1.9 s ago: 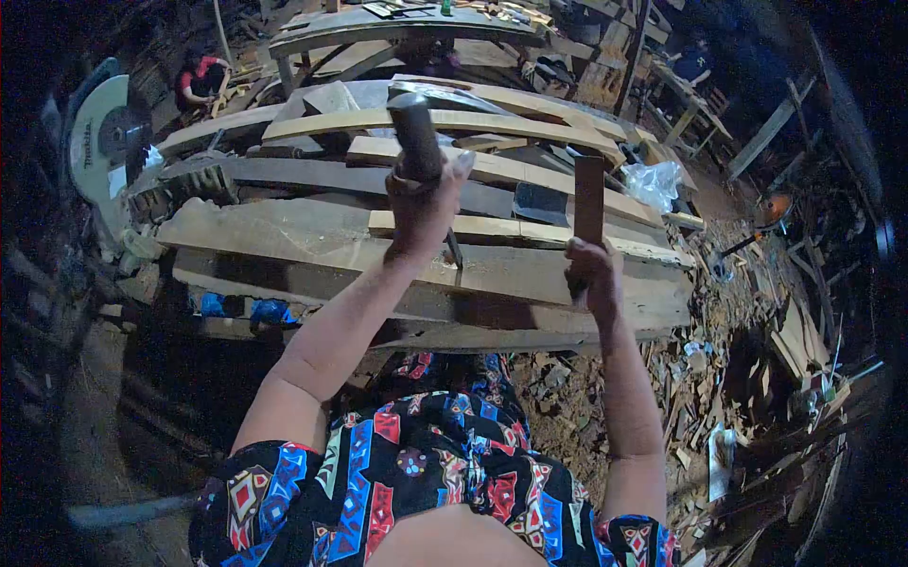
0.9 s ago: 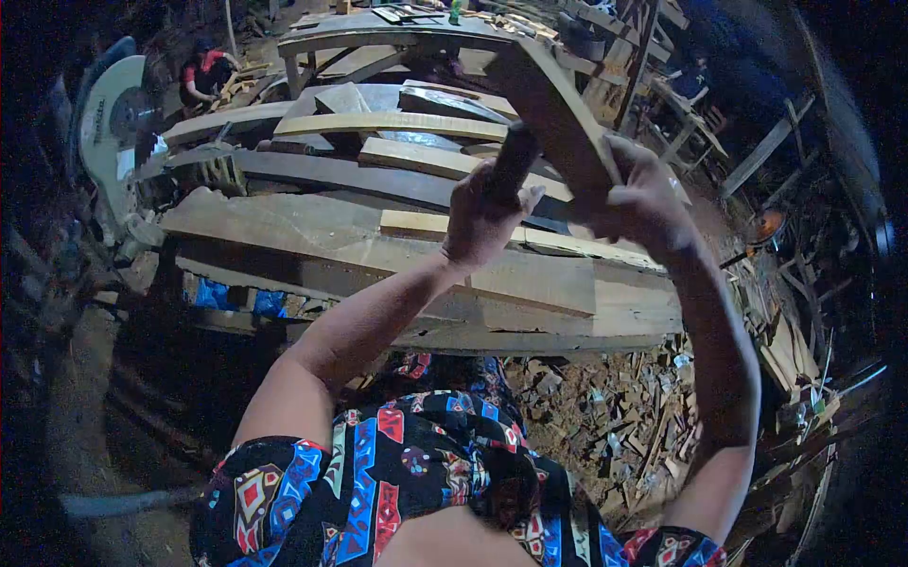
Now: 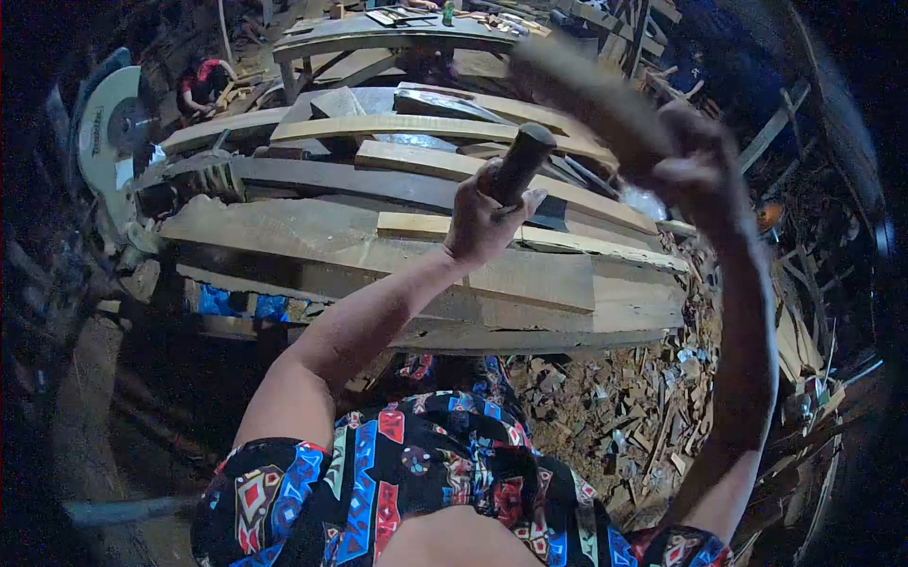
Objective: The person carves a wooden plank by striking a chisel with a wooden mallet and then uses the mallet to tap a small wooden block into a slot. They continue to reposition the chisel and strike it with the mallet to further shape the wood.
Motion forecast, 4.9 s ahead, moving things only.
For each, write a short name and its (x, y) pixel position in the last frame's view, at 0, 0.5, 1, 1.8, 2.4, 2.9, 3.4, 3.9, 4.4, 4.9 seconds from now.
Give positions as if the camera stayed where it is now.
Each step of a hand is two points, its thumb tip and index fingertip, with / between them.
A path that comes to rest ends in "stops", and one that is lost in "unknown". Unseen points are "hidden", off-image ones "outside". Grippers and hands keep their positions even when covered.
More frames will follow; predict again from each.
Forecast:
chisel with round wooden handle: (514, 176) (516, 178) (516, 176) (524, 183) (522, 190) (511, 180) (539, 204) (565, 299) (527, 218) (473, 173)
rectangular wooden block mallet: (599, 108) (743, 80) (615, 179) (583, 220) (619, 175) (705, 133) (806, 197) (623, 213) (593, 230) (582, 228)
left hand: (542, 194)/(524, 179) (542, 199)/(524, 182) (540, 201)/(526, 178) (554, 212)/(536, 196) (546, 212)/(532, 190) (540, 209)/(526, 188) (556, 231)/(545, 209) (562, 303)/(561, 292) (548, 234)/(541, 221) (513, 185)/(492, 191)
right hand: (661, 157)/(661, 125) (706, 152)/(709, 115) (598, 214)/(605, 206) (572, 247)/(580, 244) (626, 213)/(612, 203) (694, 202)/(707, 158) (716, 221)/(739, 187) (602, 242)/(610, 239) (577, 259)/(586, 256) (570, 262)/(581, 260)

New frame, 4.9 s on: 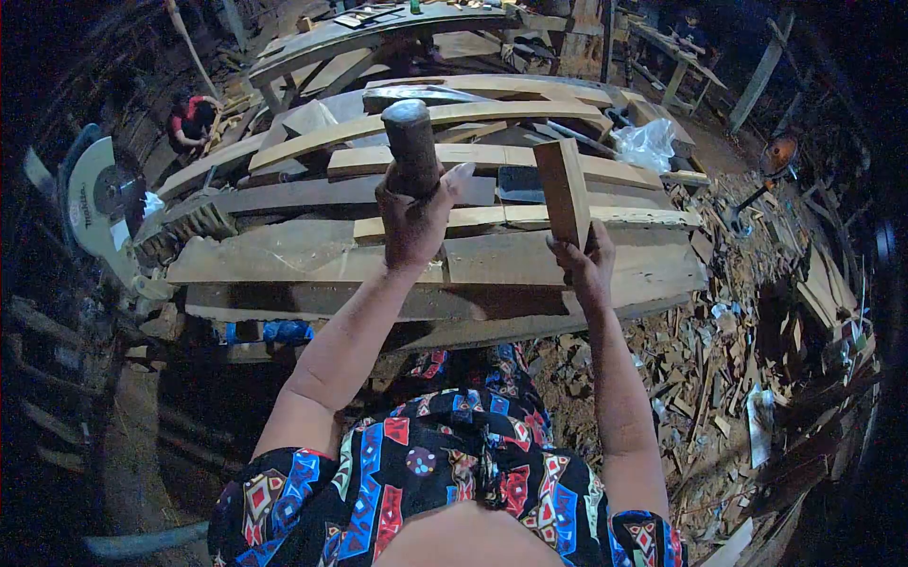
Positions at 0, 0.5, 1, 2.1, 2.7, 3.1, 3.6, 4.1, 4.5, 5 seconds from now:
chisel with round wooden handle: (417, 167) (457, 175) (437, 166) (382, 164) (413, 152) (405, 169) (409, 173) (410, 159) (402, 149) (388, 156)
rectangular wooden block mallet: (565, 198) (575, 174) (514, 30) (554, 191) (567, 193) (602, 213) (604, 214) (599, 213) stops
left hand: (463, 169)/(442, 182) (490, 187)/(473, 178) (479, 173)/(456, 174) (426, 169)/(415, 175) (471, 175)/(450, 171) (455, 179)/(438, 177) (452, 194)/(441, 184) (438, 184)/(443, 172) (445, 150)/(429, 141) (435, 160)/(418, 155)
right hand: (557, 238)/(571, 233) (579, 210)/(585, 206) (579, 110)/(585, 71) (545, 227)/(558, 220) (559, 228)/(570, 223) (582, 224)/(585, 218) (585, 223)/(591, 215) (580, 222)/(586, 216) (575, 222)/(585, 217) (570, 224)/(583, 220)

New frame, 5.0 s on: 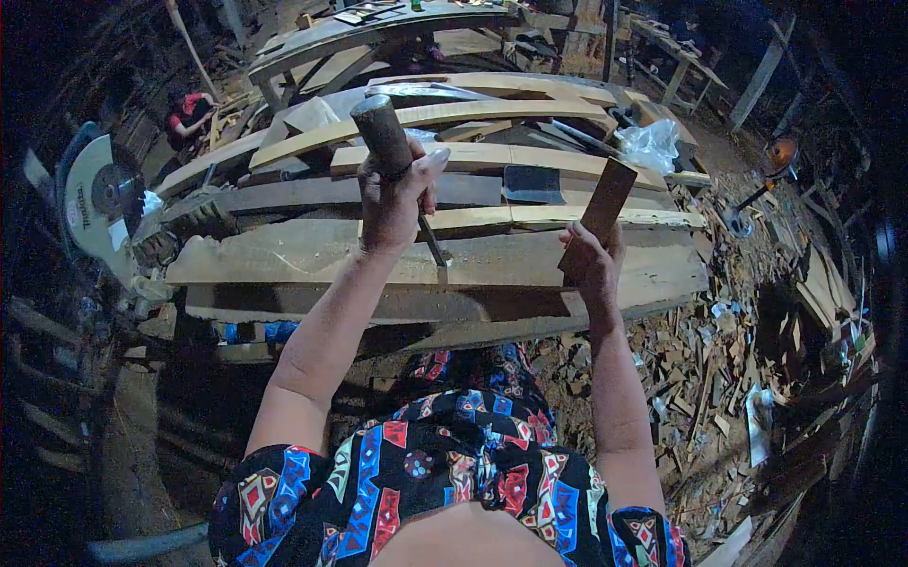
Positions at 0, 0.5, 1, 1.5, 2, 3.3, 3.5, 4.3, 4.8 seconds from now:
chisel with round wooden handle: (393, 156) (392, 171) (424, 173) (407, 175) (404, 188) (325, 260) (319, 196) (445, 144) (464, 148)
rectangular wooden block mallet: (599, 215) (570, 159) (396, 18) (363, 67) (332, 124) (566, 201) stops
left hand: (441, 161)/(423, 155) (441, 173)/(424, 179) (462, 179)/(443, 179) (447, 180)/(435, 194) (443, 185)/(430, 192) (363, 237)/(353, 236) (367, 184)/(362, 183) (483, 161)/(471, 155) (487, 171)/(489, 166)
right hand: (576, 226)/(589, 222) (571, 176)/(574, 165) (405, 98)/(398, 54) (389, 49)/(400, 6) (376, 126)/(388, 78) (544, 222)/(557, 215) stops

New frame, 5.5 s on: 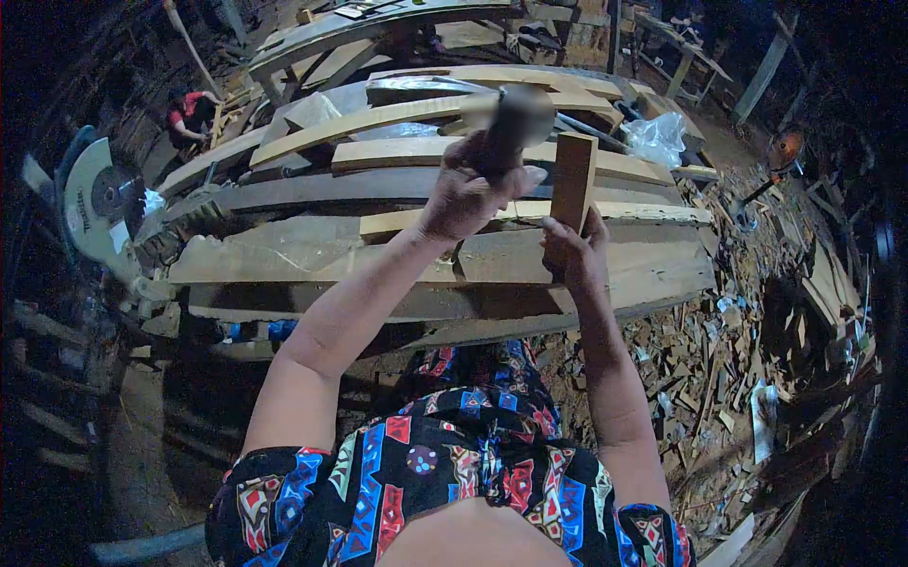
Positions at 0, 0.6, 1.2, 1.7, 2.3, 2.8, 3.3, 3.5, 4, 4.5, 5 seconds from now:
chisel with round wooden handle: (499, 149) (512, 162) (508, 160) (497, 156) (509, 163) (523, 174) (521, 182) (524, 178) (531, 190) stops
rectangular wooden block mallet: (570, 196) (569, 194) (754, 41) (842, 121) (591, 118) (727, 51) hidden (619, 146) (692, 107) (834, 131) (831, 170)
left hand: (538, 179)/(516, 169) (547, 195)/(527, 171) (542, 194)/(523, 168) (530, 186)/(512, 163) (540, 203)/(523, 174) (539, 201)/(525, 177) (543, 220)/(534, 184) (547, 219)/(533, 181) (549, 226)/(541, 188) stops
right hand: (549, 221)/(561, 207) (558, 212)/(572, 204) (666, 115)/(670, 76) (726, 115)/(726, 85) (622, 188)/(632, 147) (691, 172)/(705, 128) (773, 154)/(771, 114) (667, 199)/(686, 156) (743, 204)/(743, 155) (759, 206)/(761, 146) (721, 206)/(723, 162)

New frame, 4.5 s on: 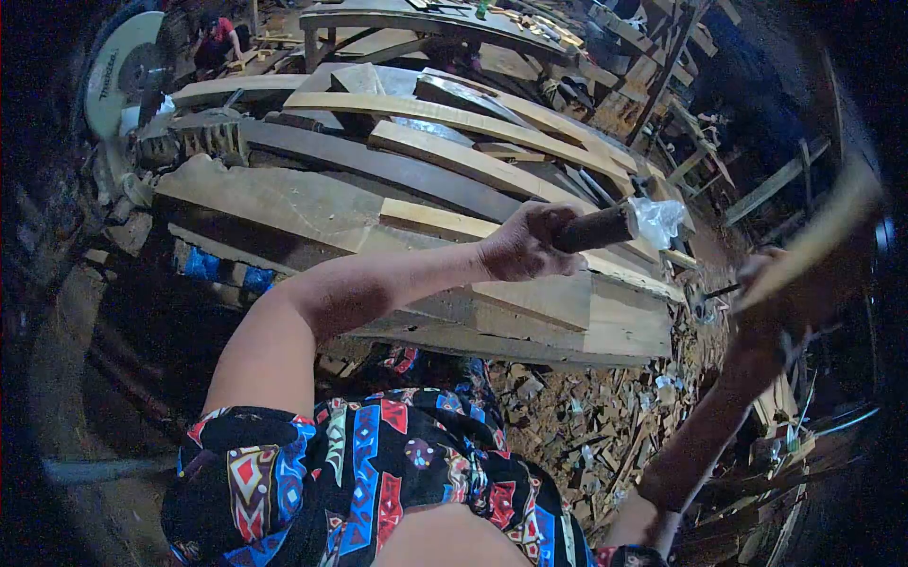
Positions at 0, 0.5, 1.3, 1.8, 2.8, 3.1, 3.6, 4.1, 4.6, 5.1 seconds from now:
chisel with round wooden handle: (579, 234) (577, 230) (566, 231) (570, 230) (510, 160) (507, 157) (502, 160) (530, 174) (542, 184) (559, 190)
rectangular wooden block mallet: (816, 262) (804, 286) (590, 258) (599, 258) (592, 253) (591, 254) (592, 254) (597, 231) (638, 90) (812, 145)
left hand: (580, 272)/(589, 237) (581, 267)/(585, 235) (571, 262)/(574, 246) (573, 255)/(571, 242) (545, 178)/(523, 180) (539, 178)/(523, 172) (536, 181)/(518, 177) (556, 196)/(543, 180) (566, 209)/(555, 190) (576, 219)/(563, 199)
right hand: (747, 297)/(759, 257) (719, 290)/(726, 259) (577, 281)/(584, 271) (582, 288)/(589, 274) (570, 283)/(583, 276) (571, 284)/(583, 279) (568, 286)/(583, 279) (601, 265)/(603, 257) (661, 189)/(671, 151) (727, 203)/(747, 169)

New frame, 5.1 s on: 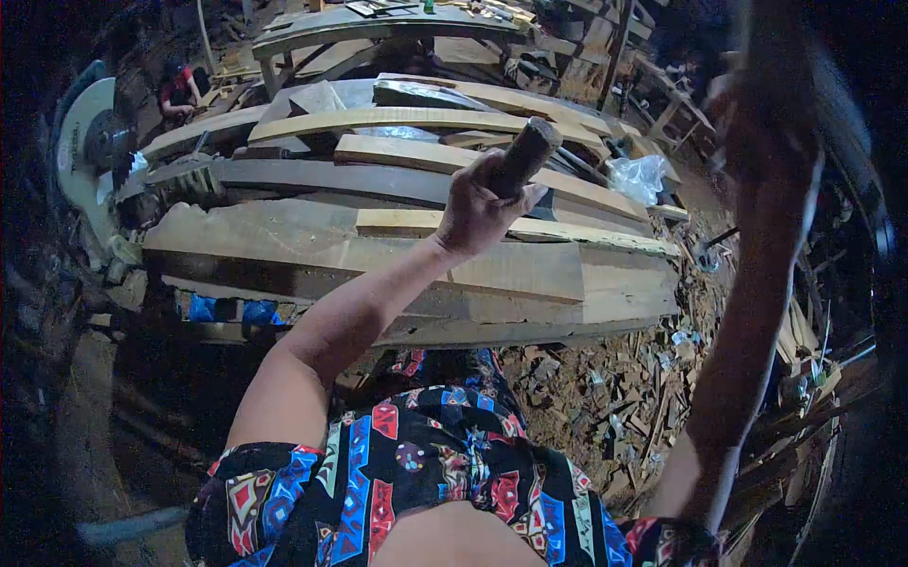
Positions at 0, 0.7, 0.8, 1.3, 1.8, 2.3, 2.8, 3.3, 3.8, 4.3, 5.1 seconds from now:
chisel with round wooden handle: (516, 167) (521, 172) (523, 173) (526, 175) (468, 158) (428, 139) (430, 156) (453, 153) (510, 173) (521, 183) (416, 177)
rectangular wooden block mallet: (770, 64) (628, 102) (778, 104) (658, 139) (559, 207) (560, 209) (557, 207) (548, 208) (568, 127) (634, 105) (555, 210)
left hand: (540, 193)/(523, 176) (542, 198)/(528, 173) (545, 202)/(529, 179) (543, 202)/(526, 182) (505, 195)/(488, 186) (481, 150)/(466, 153) (473, 166)/(461, 169) (492, 169)/(477, 173) (537, 206)/(526, 182) (541, 220)/(530, 194) (453, 181)/(444, 178)
right hand: (692, 145)/(706, 104) (652, 184)/(666, 149) (710, 171)/(706, 139) (654, 193)/(658, 165) (551, 238)/(559, 229) (554, 239)/(561, 234) (548, 241)/(558, 234) (547, 238)/(556, 233) (625, 187)/(634, 142) (649, 203)/(668, 159) (547, 244)/(560, 240)

